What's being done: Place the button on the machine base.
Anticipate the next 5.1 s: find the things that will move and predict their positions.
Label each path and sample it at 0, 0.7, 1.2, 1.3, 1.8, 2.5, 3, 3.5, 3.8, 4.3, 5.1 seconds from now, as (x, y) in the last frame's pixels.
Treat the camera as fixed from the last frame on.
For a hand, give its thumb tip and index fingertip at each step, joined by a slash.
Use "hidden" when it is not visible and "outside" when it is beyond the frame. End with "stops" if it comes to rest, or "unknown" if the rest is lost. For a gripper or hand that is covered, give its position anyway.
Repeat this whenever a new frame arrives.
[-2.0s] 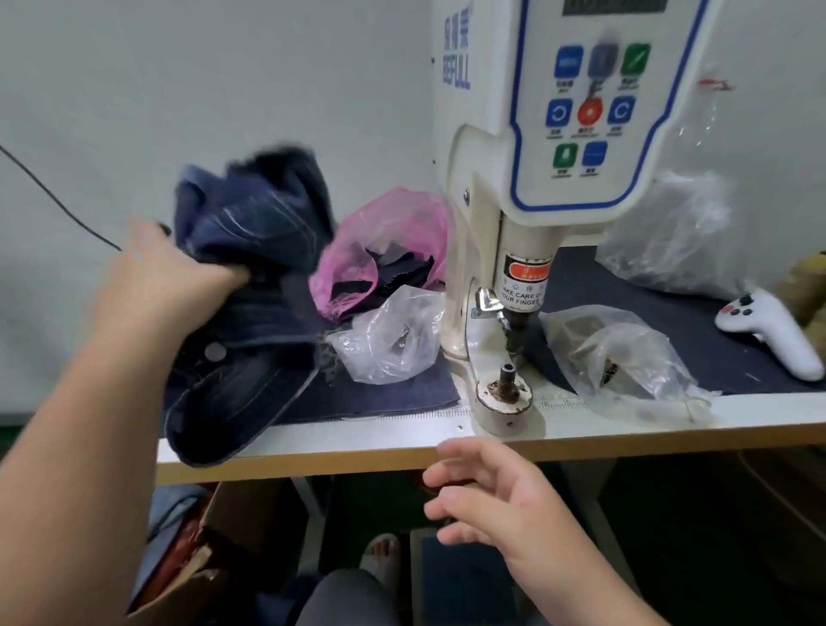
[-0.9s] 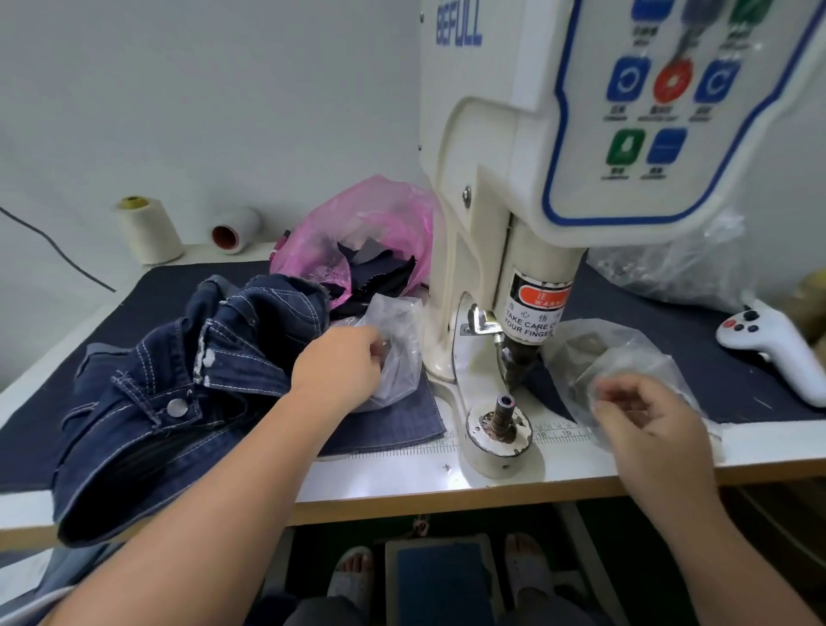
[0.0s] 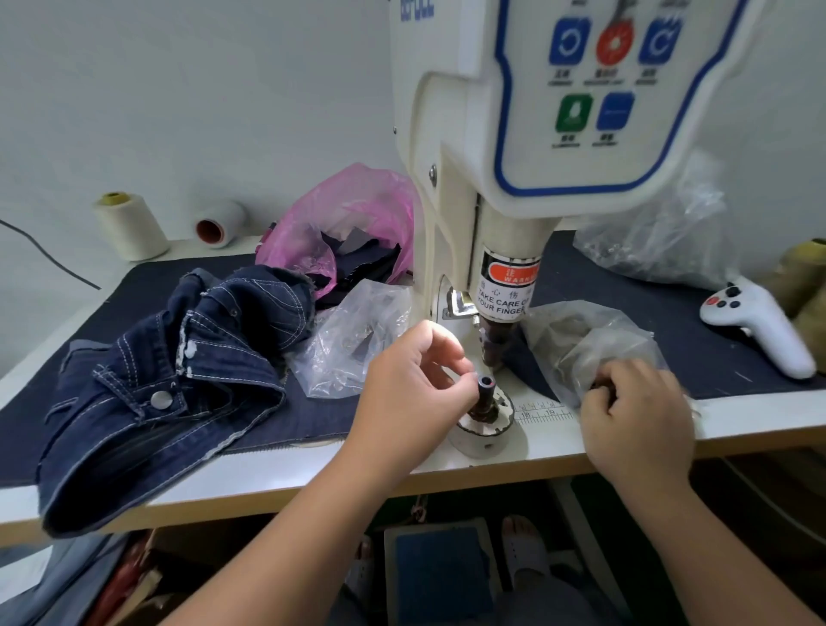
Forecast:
left hand: (469, 377)/(463, 366) (448, 366)/(458, 341) (365, 358)/(370, 345) (367, 359)/(372, 347) (369, 361)/(375, 352) (498, 393)/(514, 407) (485, 444)/(469, 452) (477, 371)/(473, 382) (479, 372)/(468, 379) (473, 386)/(481, 368) (424, 359)/(450, 345)
right hand: (605, 389)/(597, 391) (606, 392)/(601, 401) (595, 376)/(593, 393) (592, 377)/(588, 389) (590, 383)/(595, 382) (489, 401)/(510, 414) (458, 465)/(488, 448) (492, 439)/(514, 437) (492, 441)/(519, 445) (492, 454)/(520, 471) (487, 442)/(511, 464)

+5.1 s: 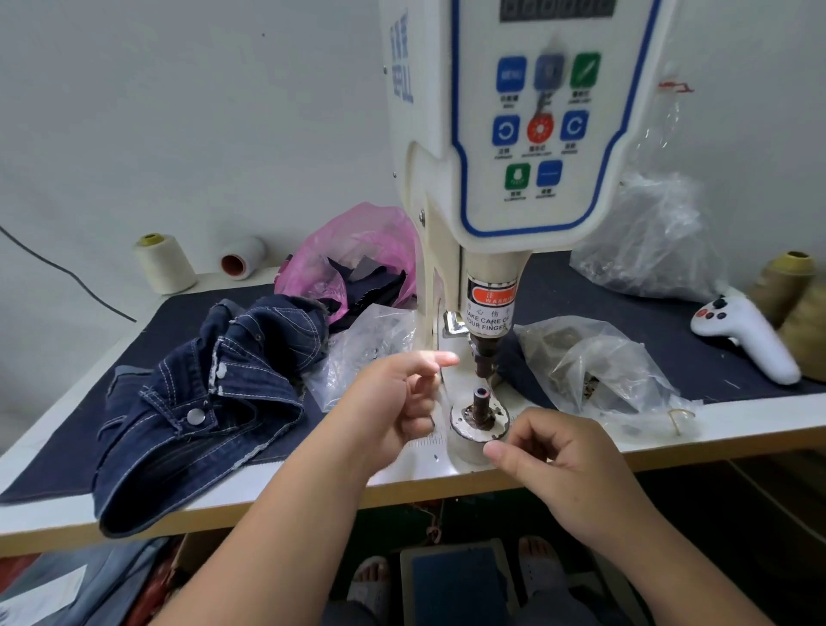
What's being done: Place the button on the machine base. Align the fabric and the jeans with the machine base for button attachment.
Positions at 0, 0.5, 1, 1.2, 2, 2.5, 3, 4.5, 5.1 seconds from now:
dark blue denim shorts: (206, 400) (206, 400) (206, 400) (206, 400) (206, 400) (206, 400) (206, 400) (227, 374) (341, 407)
black fabric piece: hidden hidden (374, 288) (362, 260) (502, 383) (556, 379) (498, 406) (461, 433) (503, 430)
narrow dark fabric strip: hidden hidden hidden hidden hidden (428, 430) (425, 474) (351, 474) (351, 474)
left hand: (426, 374)/(449, 361) (361, 310)/(366, 304) (359, 298)/(362, 302) (342, 270)/(348, 289) (495, 429)/(502, 427) (434, 411)/(439, 429) (430, 453)/(422, 474) (225, 332)/(222, 317) (304, 454)/(313, 464)
right hand: (481, 446)/(502, 464) (518, 404)/(513, 434) (520, 413)/(514, 447) (517, 414)/(511, 449) (503, 380)/(466, 378) (556, 380)/(541, 370) (515, 403)/(477, 399) (464, 423)/(439, 429) (443, 419)/(424, 388)

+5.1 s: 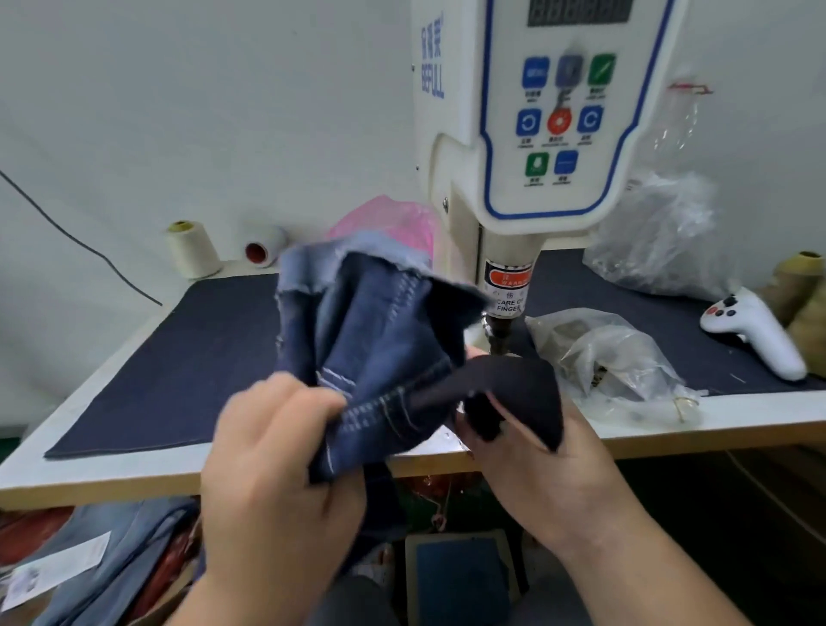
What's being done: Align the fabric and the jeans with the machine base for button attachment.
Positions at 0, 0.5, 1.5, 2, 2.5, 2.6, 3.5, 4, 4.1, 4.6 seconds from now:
dark blue denim shorts: (368, 368) (488, 460) (571, 552) (556, 541) (480, 528) (480, 528) (522, 547) (516, 547) (525, 555) (544, 554)
black fabric piece: (514, 394) (565, 362) (603, 398) (589, 375) (586, 415) (574, 414) (600, 416) (607, 399) (595, 402) (617, 385)
left hand: (336, 405)/(342, 417) (517, 517)/(499, 464) (546, 442)/(561, 432) (507, 437)/(504, 449) (494, 409)/(469, 401) (495, 409)/(497, 395) (500, 412)/(492, 424) (516, 423)/(505, 441) (530, 440)/(513, 458) (550, 435)/(531, 456)
right hand: (459, 381)/(441, 356) (516, 378)/(491, 367) (588, 396)/(565, 391) (594, 390)/(563, 367) (564, 429)/(531, 392) (544, 416)/(518, 392) (585, 419)/(556, 400) (603, 413)/(567, 384) (581, 409)/(555, 383) (619, 388)/(573, 362)

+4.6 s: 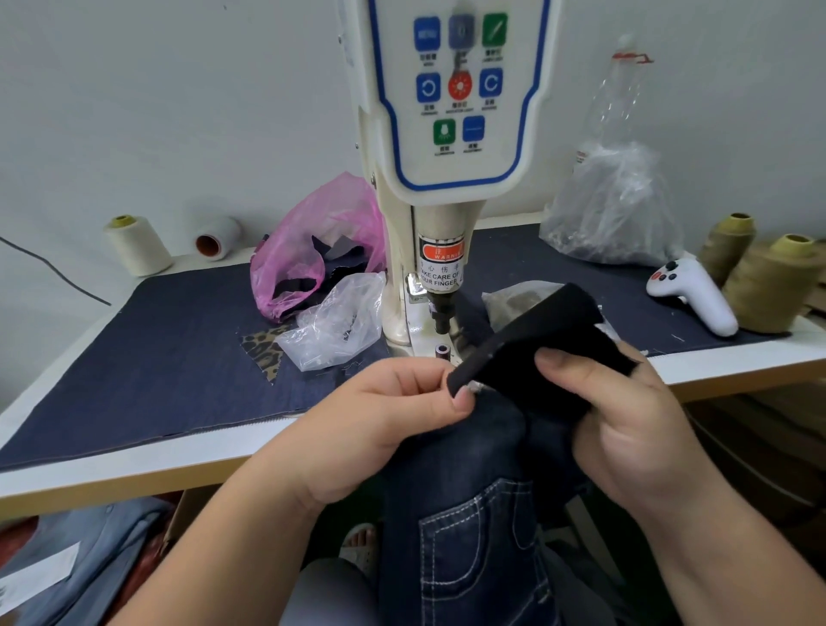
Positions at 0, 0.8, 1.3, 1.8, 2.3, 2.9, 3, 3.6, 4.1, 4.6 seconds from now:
dark blue denim shorts: (475, 516) (438, 530) (380, 545) (399, 548) (397, 553) (393, 543) (394, 543) (399, 554) (381, 550) (389, 545)
black fabric piece: (539, 348) (486, 385) (496, 411) (466, 445) (500, 428) (467, 441) (459, 449) (440, 475) (426, 477) (433, 457)
left hand: (478, 403)/(469, 425) (442, 390)/(452, 398) (463, 445)/(461, 402) (463, 415)/(465, 410) (442, 442)/(463, 428) (429, 404)/(444, 399) (436, 410)/(455, 392) (434, 421)/(467, 407) (417, 416)/(438, 418) (408, 403)/(430, 407)
right hand: (536, 351)/(498, 330) (483, 403)/(470, 383) (493, 434)/(478, 419) (484, 461)/(460, 418) (527, 396)/(508, 397) (482, 468)/(477, 434) (476, 455)/(476, 434) (449, 460)/(459, 450) (455, 461)/(464, 452) (475, 481)/(476, 462)

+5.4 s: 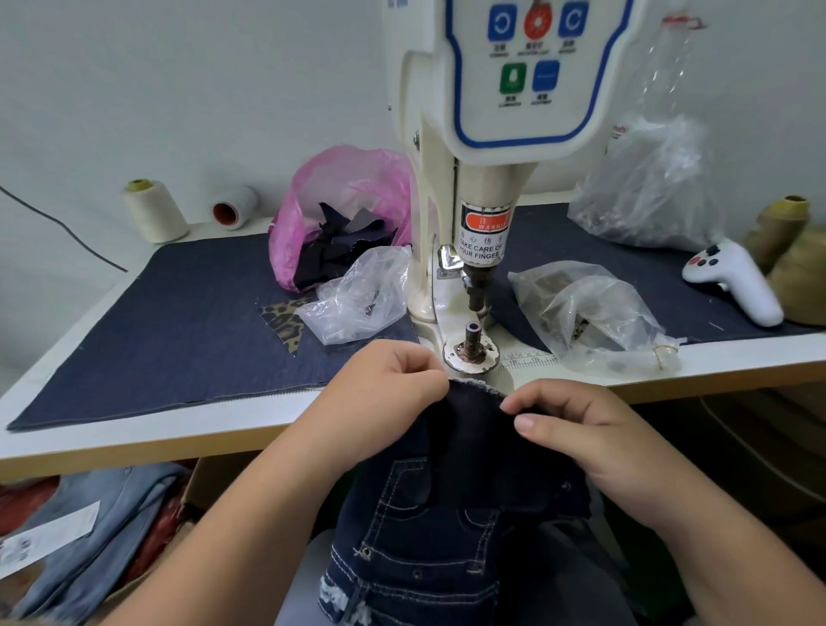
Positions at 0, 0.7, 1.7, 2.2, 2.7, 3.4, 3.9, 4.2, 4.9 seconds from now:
dark blue denim shorts: (439, 523) (442, 491) (464, 438) (470, 435) (473, 441) stops
black fabric piece: (484, 445) (496, 415) (515, 355) (521, 357) stops
left hand: (434, 387)/(436, 401) (436, 370)/(427, 383) (460, 327)/(455, 337) (464, 324)/(460, 337) (463, 328)/(466, 334) (461, 331)/(458, 339) stops
right hand: (508, 422)/(499, 419) (505, 398)/(519, 389) (533, 335)/(565, 327) (535, 334)/(571, 333) (533, 336)/(575, 336) stops

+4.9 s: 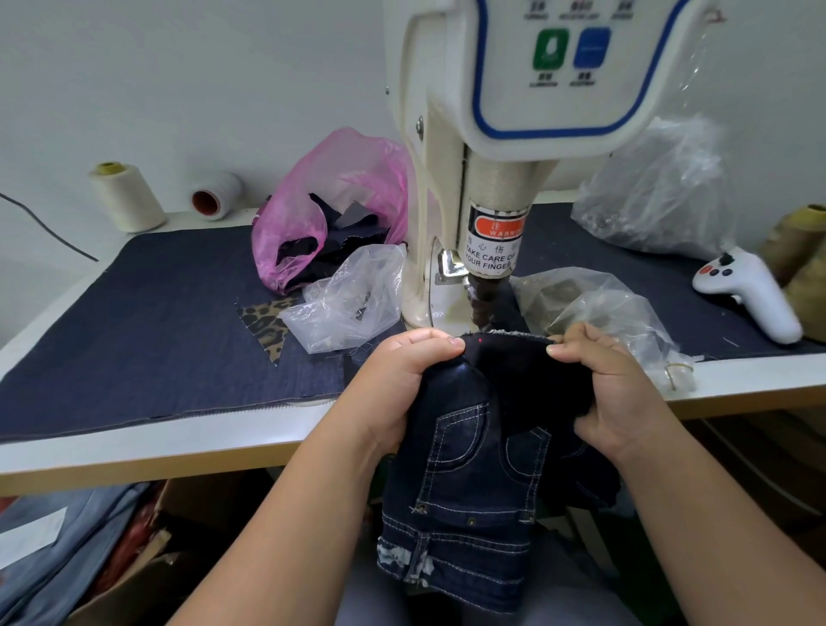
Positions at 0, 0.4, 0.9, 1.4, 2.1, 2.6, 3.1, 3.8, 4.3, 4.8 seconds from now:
dark blue denim shorts: (472, 471) (472, 469) (473, 470) (471, 470) (471, 471) (469, 475) (455, 554) (457, 624) (329, 531) (223, 343)
black fabric piece: (529, 379) (530, 380) (530, 379) (529, 379) (528, 381) (524, 390) (502, 447) (449, 445) (318, 344) (85, 245)
left hand: (466, 347)/(464, 356) (464, 348)/(463, 354) (463, 347)/(464, 354) (463, 346)/(464, 353) (460, 345)/(460, 353) (460, 345)/(457, 361) (453, 390)/(446, 411) (504, 481)/(490, 424) (367, 356)/(382, 328) (257, 301)/(55, 202)
right hand: (548, 353)/(589, 356) (545, 351)/(587, 355) (540, 352)/(586, 355) (540, 350)/(585, 354) (537, 350)/(582, 355) (549, 363)/(589, 360) (538, 426)/(598, 420) (447, 432)/(511, 428) (376, 471)/(374, 454) (266, 285)/(249, 242)

